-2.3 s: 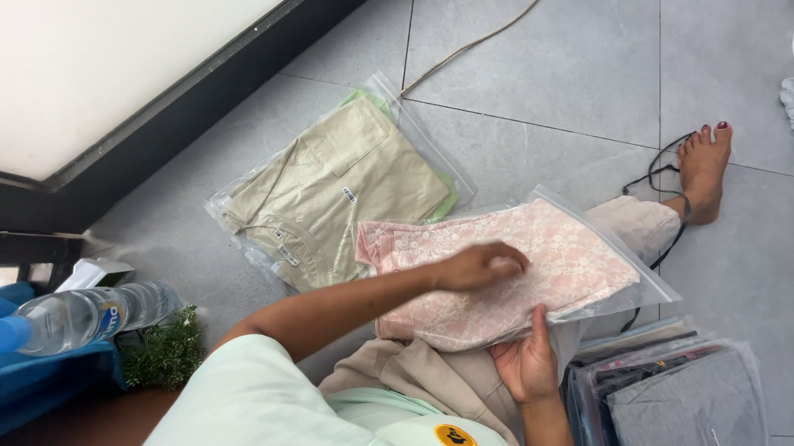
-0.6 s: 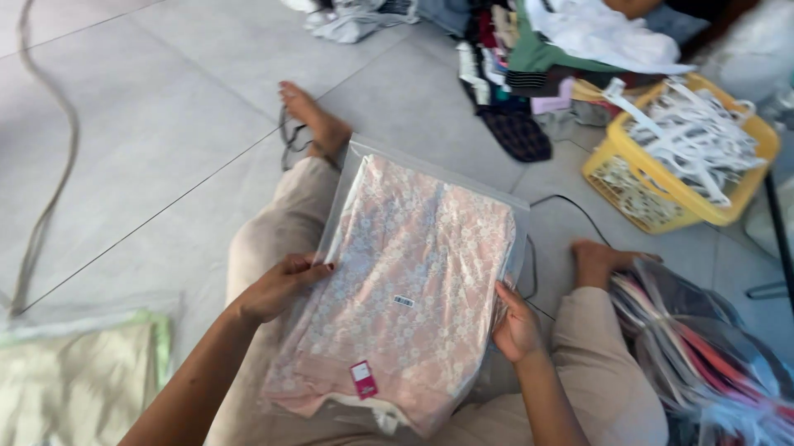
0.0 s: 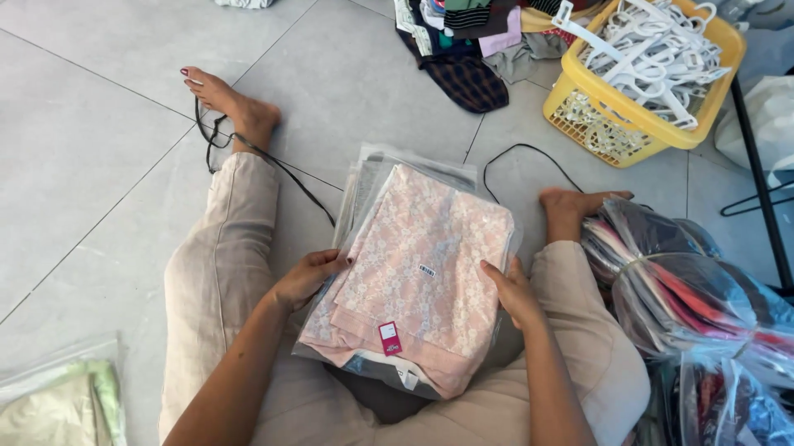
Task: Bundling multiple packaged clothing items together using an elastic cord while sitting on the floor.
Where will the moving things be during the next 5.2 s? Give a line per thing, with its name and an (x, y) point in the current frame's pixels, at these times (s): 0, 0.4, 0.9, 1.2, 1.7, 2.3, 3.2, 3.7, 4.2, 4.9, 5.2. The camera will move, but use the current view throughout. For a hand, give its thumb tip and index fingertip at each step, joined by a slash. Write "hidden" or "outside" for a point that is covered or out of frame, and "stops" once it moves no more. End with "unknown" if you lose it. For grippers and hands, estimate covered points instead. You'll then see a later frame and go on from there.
pink lace top in clear bag: (416, 275) (427, 272) (430, 219) (412, 225) (409, 216) (397, 245) (416, 233) (413, 228) (418, 230) (411, 231) (411, 231)
stack of bagged clothes: (385, 186) (385, 186) (385, 186) (385, 186) (387, 297) (399, 269) (411, 253) (410, 243) stops
left hand: (349, 261)/(353, 262) (346, 263)/(354, 245) (345, 250)/(357, 247) (325, 246)/(317, 228) (361, 276)/(348, 260) (358, 275)/(349, 256) (356, 273)/(354, 265) (323, 224)/(325, 203) (372, 268)/(367, 235) (320, 223)/(315, 220) (320, 219)/(298, 220)
right hand: (476, 256)/(513, 255) (513, 267)/(523, 253) (444, 291)/(475, 273) (368, 358)/(368, 310) (450, 314)/(452, 282) (373, 331)/(364, 300) (394, 281)/(411, 254) (390, 275)/(412, 249) (385, 282)/(405, 243) (483, 233)/(502, 220) (499, 262)/(517, 270)

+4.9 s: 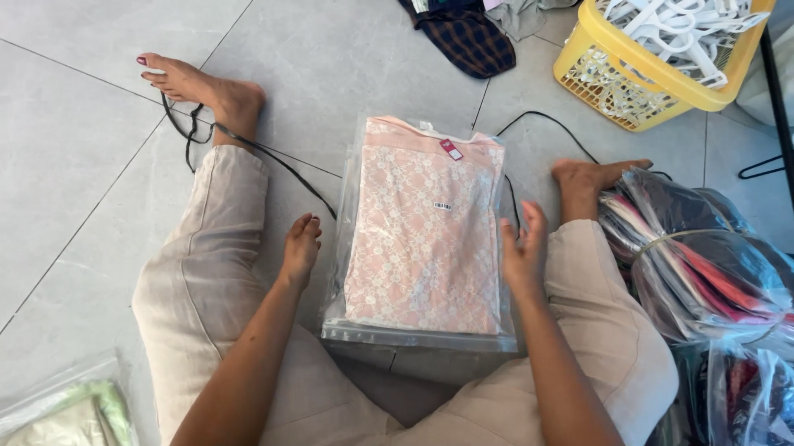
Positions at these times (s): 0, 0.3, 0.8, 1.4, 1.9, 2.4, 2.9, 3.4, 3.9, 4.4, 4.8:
black elastic cord: (285, 165) (285, 165) (285, 162) (302, 171) (314, 176) (347, 161) (430, 174) (431, 176) (438, 191) (448, 204) (439, 213)
left hand: (317, 219)/(311, 214) (316, 213)/(292, 214) (322, 217)/(287, 208) (324, 215)/(323, 211) (318, 202)/(323, 201) (353, 180)/(373, 186) (445, 216)/(442, 224) (124, 72)/(139, 93) (452, 215)/(450, 238) (419, 183)/(429, 196) (386, 164)/(385, 188)
right hand: (501, 221)/(520, 205) (510, 242)/(528, 248) (498, 240)/(500, 242) (524, 227)/(508, 227) (541, 216)/(528, 228) (491, 195)/(478, 216) (446, 200)/(441, 223) (372, 209)/(380, 190) (456, 203)/(454, 206) (514, 187)/(504, 205) (518, 212)/(520, 228)

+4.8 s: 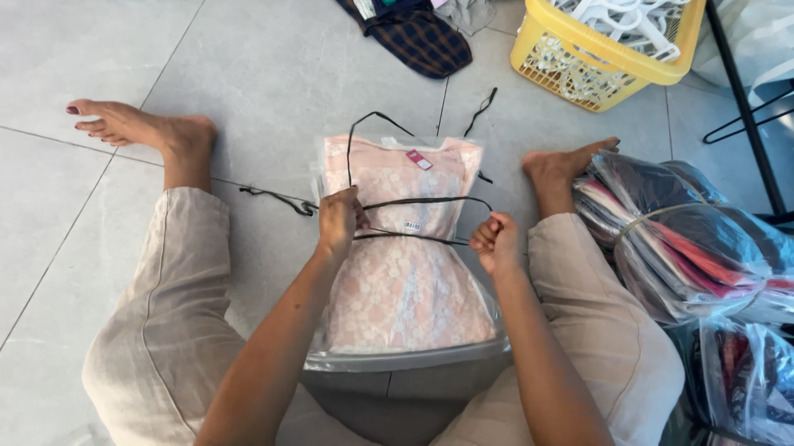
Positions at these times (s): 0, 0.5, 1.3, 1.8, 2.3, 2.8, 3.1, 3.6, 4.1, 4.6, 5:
pink lace top in clear bag: (407, 248) (407, 249) (367, 246) (379, 238) (385, 235) (383, 242) (386, 245) (391, 234) (388, 231) (382, 229) (382, 229)
stack of bagged clothes: (407, 254) (407, 256) (370, 255) (381, 247) (387, 244) (384, 250) (387, 253) (392, 243) (391, 242) (385, 239) (384, 238)
black elastic cord: (409, 234) (409, 240) (378, 249) (396, 238) (402, 227) (391, 230) (392, 230) (401, 224) (403, 230) (392, 223) (391, 219)
left hand: (353, 183)/(355, 208) (349, 204)/(348, 228) (377, 285)/(381, 306) (411, 285)/(397, 307) (352, 274)/(353, 297) (285, 208)/(299, 222) (283, 199)/(299, 210) (313, 215)/(321, 232) (406, 319)/(387, 340) (272, 216)/(281, 249) (272, 184)/(282, 212)
right hand: (493, 212)/(497, 228) (486, 210)/(491, 223) (378, 160)/(381, 169) (399, 159)/(402, 170) (430, 155)/(428, 166) (477, 190)/(478, 211) (492, 215)/(494, 235) (516, 187)/(512, 226) (411, 133)/(416, 165) (491, 143)/(493, 168) (522, 193)/(525, 227)

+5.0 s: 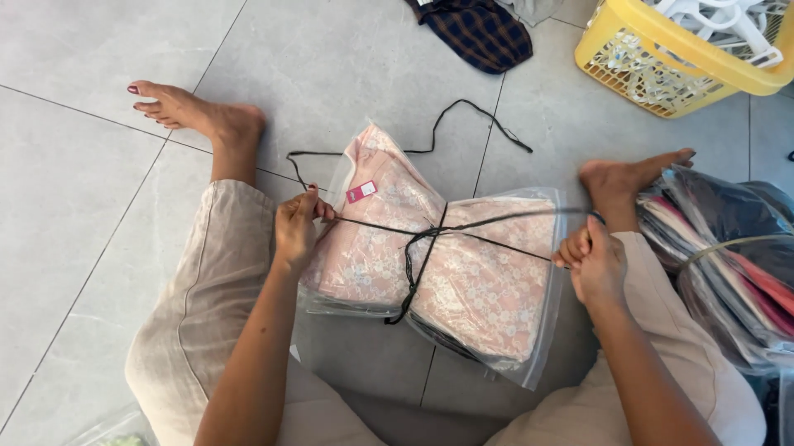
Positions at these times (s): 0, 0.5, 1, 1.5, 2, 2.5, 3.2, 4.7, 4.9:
pink lace top in clear bag: (432, 254) (434, 261) (433, 256) (432, 256) (430, 258) (423, 266) (365, 358) hidden hidden
stack of bagged clothes: (432, 260) (434, 267) (430, 262) (431, 262) (429, 264) (422, 270) (451, 289) stops
black elastic cord: (437, 232) (438, 244) (435, 240) (434, 241) (430, 244) (419, 248) (445, 269) (426, 283) (424, 285)
left hand: (312, 184)/(321, 214) (319, 189)/(326, 214) (319, 189)/(326, 213) (322, 203)/(330, 210) (331, 218)/(334, 229) (322, 221)/(320, 232) (260, 85)/(214, 107) (515, 286)/(517, 280) (514, 289)/(515, 283)
right hand: (590, 215)/(589, 254) (588, 267)/(602, 304) (593, 269)/(593, 307) (552, 274)/(545, 287) (540, 278)/(534, 290) (527, 263)/(516, 272) (570, 254)/(550, 272) (550, 275)/(555, 301) (558, 273)/(556, 284)

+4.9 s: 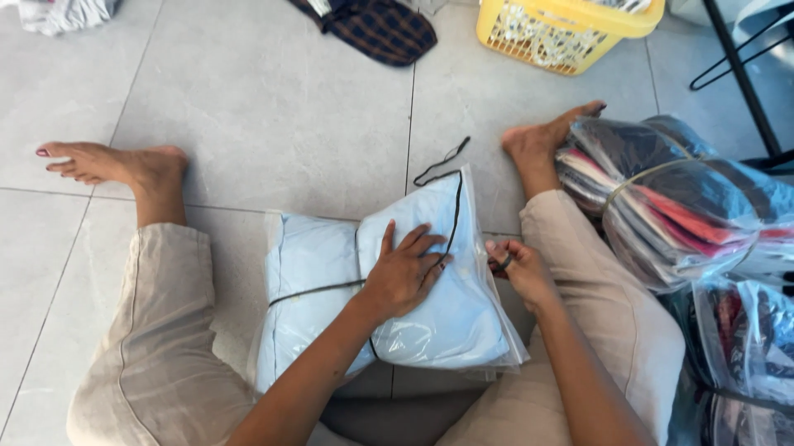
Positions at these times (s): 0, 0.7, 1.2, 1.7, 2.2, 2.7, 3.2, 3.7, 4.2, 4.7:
stack of bagged clothes: (387, 282) (387, 290) (389, 286) (376, 296) (355, 294) (346, 297) (345, 295) (339, 295) (326, 292) (311, 291)
black elastic cord: (365, 282) (368, 281) (370, 277) (484, 258) (475, 265) (462, 254) (460, 245) (462, 247) (429, 241) (422, 230)
left hand: (442, 268)/(445, 262) (445, 270)/(448, 267) (475, 268)/(483, 253) (471, 266)/(468, 267) (447, 274)/(438, 276) (444, 266)/(452, 254) (439, 259)/(439, 254) (435, 257)/(433, 249) (404, 254)/(404, 246) (372, 251)/(369, 249)
right hand: (490, 245)/(493, 255) (493, 273)/(505, 274) (484, 272)/(494, 278) (470, 278)/(484, 289) (489, 300)/(493, 291) (464, 262)/(467, 263) (456, 256)/(447, 257) (463, 274)/(465, 262) (435, 254)/(438, 280) (464, 196)/(470, 214)

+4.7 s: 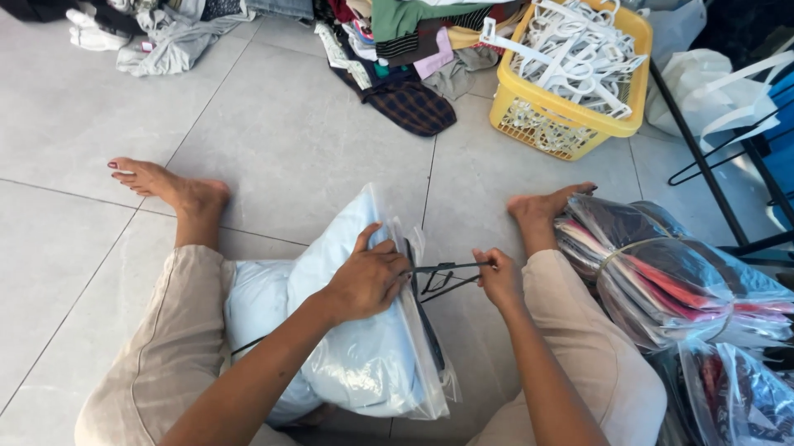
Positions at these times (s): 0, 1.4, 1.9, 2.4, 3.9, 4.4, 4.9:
stack of bagged clothes: (337, 316) (347, 313) (344, 321) (361, 320) (373, 324) (365, 323) (375, 326)
black elastic cord: (440, 273) (448, 258) (462, 278) (476, 252) (388, 249) (356, 304) (387, 292)
left hand: (403, 278)/(400, 278) (430, 274)/(427, 271) (449, 289)/(443, 288) (474, 252)/(468, 250) (354, 291)/(364, 297) (321, 278)/(336, 283) (363, 293)/(371, 298)
right hand: (475, 251)/(479, 268) (483, 285)/(481, 290) (439, 296)/(436, 289) (480, 254)/(460, 257) (400, 281)/(399, 251) (375, 291)/(379, 308) (367, 324)/(380, 318)

